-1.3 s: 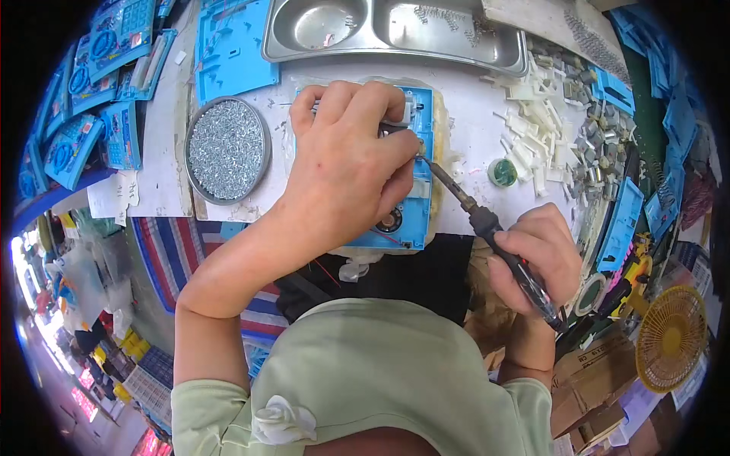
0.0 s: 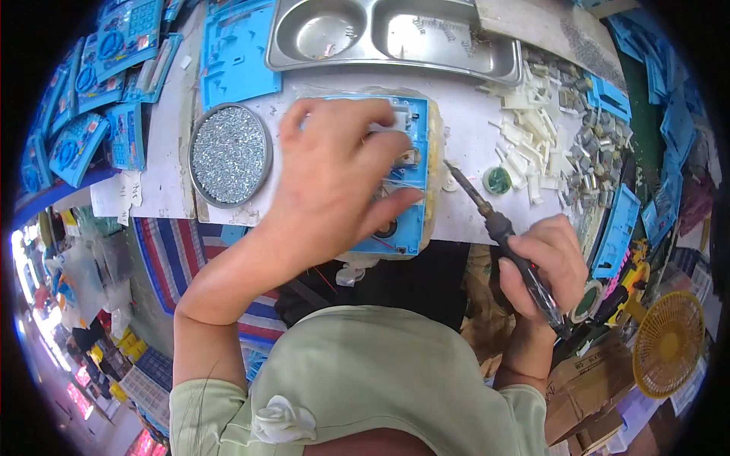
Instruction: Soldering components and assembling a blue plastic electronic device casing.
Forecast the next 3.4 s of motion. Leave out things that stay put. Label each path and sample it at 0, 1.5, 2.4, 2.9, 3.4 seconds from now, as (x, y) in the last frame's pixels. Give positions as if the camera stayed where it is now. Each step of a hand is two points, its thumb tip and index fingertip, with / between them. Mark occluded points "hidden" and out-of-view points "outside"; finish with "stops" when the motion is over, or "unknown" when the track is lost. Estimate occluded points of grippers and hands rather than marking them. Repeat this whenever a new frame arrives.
black soldering iron: (508, 239) (467, 213) (453, 206) (457, 215) (470, 210)
left hand: (384, 166)/(393, 142) (363, 154)/(353, 152) (360, 149)/(354, 143) (359, 146)/(350, 142) (346, 154)/(343, 134)
right hand: (502, 255)/(517, 236) (460, 228)/(475, 204) (449, 220)/(456, 198) (454, 230)/(460, 210) (466, 229)/(476, 207)

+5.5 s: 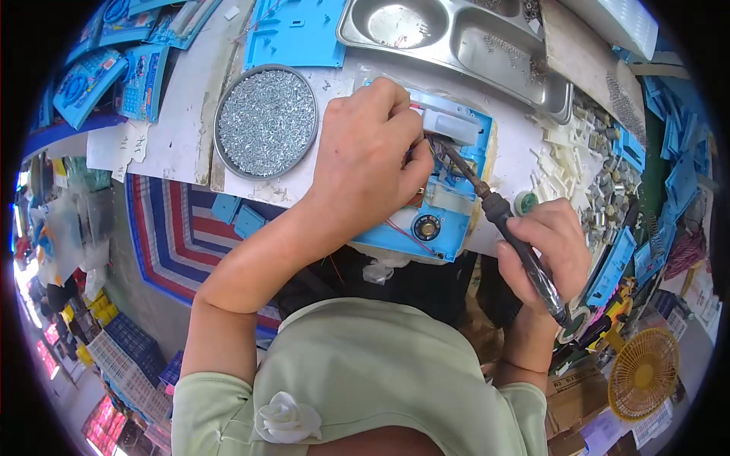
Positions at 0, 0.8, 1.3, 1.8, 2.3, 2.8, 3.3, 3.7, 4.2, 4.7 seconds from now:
black soldering iron: (506, 225) (563, 246) (491, 144) (498, 147) (522, 290) (504, 279) (501, 276) (518, 284) (522, 283) (508, 283)
left hand: (419, 147)/(410, 144) (440, 198)/(454, 186) (437, 184)/(436, 174) (434, 182)/(432, 174) (415, 212)/(425, 206) (413, 213)/(421, 206) (416, 211)/(421, 204) (415, 211)/(422, 206) (416, 212)/(423, 207) (410, 219)/(420, 209)
right hand: (497, 238)/(516, 219) (555, 269)/(580, 245) (464, 182)/(486, 137) (466, 185)/(490, 147) (515, 302)/(533, 281) (493, 284)/(506, 268) (490, 282)/(504, 266) (507, 293)/(528, 274) (512, 292)/(532, 273) (500, 291)/(517, 273)

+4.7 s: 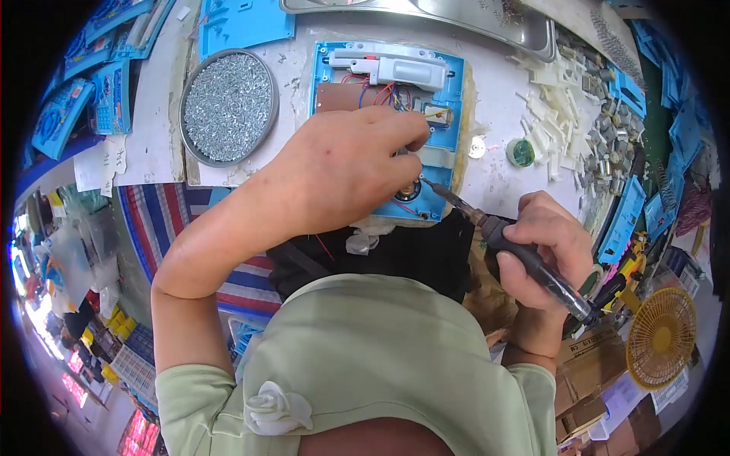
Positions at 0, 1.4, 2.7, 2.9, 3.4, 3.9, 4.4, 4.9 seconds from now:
black soldering iron: (505, 242) (555, 247) hidden hidden hidden hidden hidden hidden
left hand: (389, 181)/(395, 168) (371, 181)/(394, 166) (385, 153)/(404, 141) (405, 151)/(426, 131) (403, 137)/(423, 115) (413, 125)/(405, 100) (403, 98)/(399, 63) (399, 110)/(392, 83)
right hand: (498, 252)/(515, 230) (546, 259)/(565, 238) (446, 121)/(471, 120) (449, 121)/(470, 123) (456, 117)/(476, 120) (445, 125)/(459, 114) (433, 131)/(444, 111) (661, 125)/(667, 133)

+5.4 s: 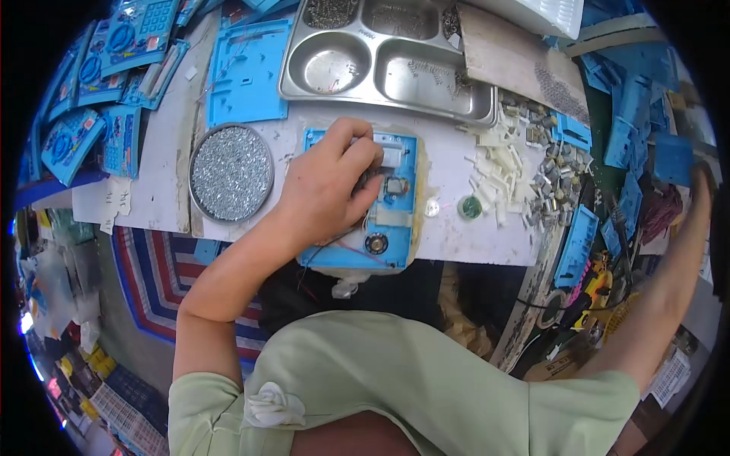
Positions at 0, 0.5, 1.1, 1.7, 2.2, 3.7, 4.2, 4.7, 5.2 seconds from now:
blue plastic back cover: (675, 160) (377, 210) (498, 150) (515, 171) (489, 172) (384, 156) (362, 203) stops
left hand: (373, 180)/(375, 160) (245, 88)/(353, 147) (362, 227)/(371, 173) (389, 231)/(403, 180) (389, 228)/(403, 182) (338, 179)/(310, 106) (329, 217)/(315, 161) (314, 227)/(305, 189) (321, 239)/(316, 198)
right hand: (678, 156)/(683, 145) (505, 194)/(499, 162) (520, 227)/(539, 179) (545, 243)/(554, 194) (526, 236)/(540, 191) (437, 209)/(473, 150) (407, 249)/(430, 194) (399, 258)/(417, 195) (403, 250)/(421, 186)

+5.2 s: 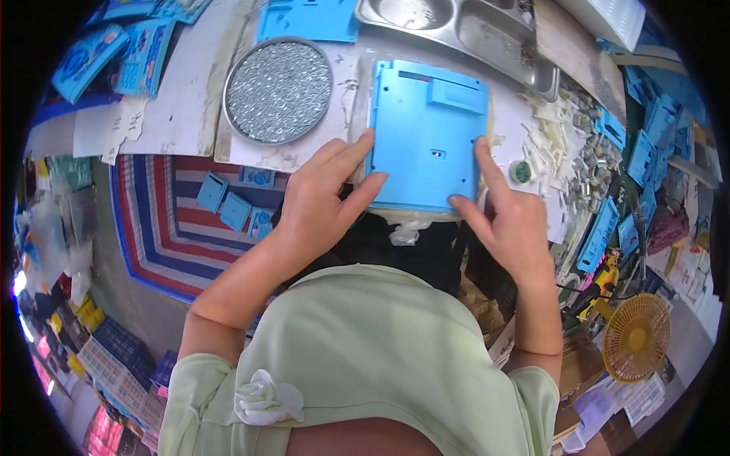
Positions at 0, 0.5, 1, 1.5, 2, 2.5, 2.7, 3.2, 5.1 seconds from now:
left hand: (370, 177)/(374, 131) (284, 102)/(276, 100) (276, 90)/(260, 93) (283, 113)/(285, 109) (384, 98)/(361, 102) (389, 94)/(363, 99) (369, 90)/(354, 98) (389, 93)/(369, 97) (265, 86)/(259, 83)
right hand: (453, 202)/(481, 141) (360, 102)/(351, 77) (301, 66)/(299, 61) (488, 87)/(488, 80) (487, 84)/(485, 76) (418, 35)/(414, 26) (327, 38)/(332, 31) (276, 54)/(278, 46) (279, 60)/(292, 50)

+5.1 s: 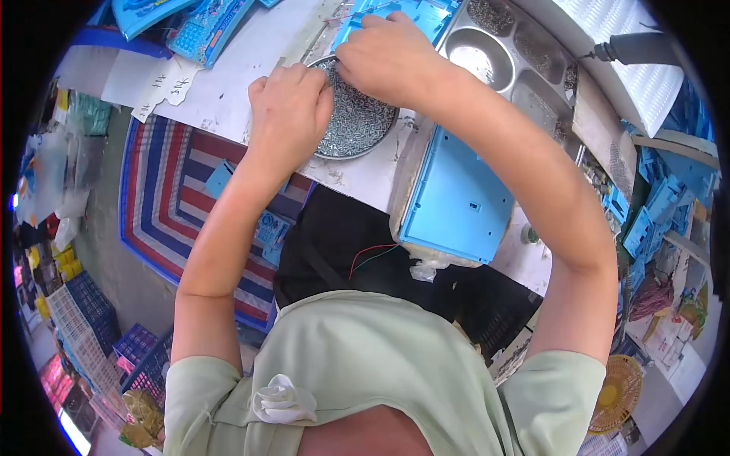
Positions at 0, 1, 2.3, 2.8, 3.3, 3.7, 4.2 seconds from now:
grey electric screwdriver: (641, 49) (641, 49) hidden (610, 149) (636, 260) (634, 247) (625, 312)
left hand: (328, 93)/(323, 88) (490, 196)/(488, 197) (446, 217)/(452, 214) (427, 206)/(432, 198) (441, 229)/(449, 218) (447, 226)/(449, 215) (452, 231)/(456, 222)
right hand: (347, 71)/(361, 66) (497, 195)/(500, 197) unknown

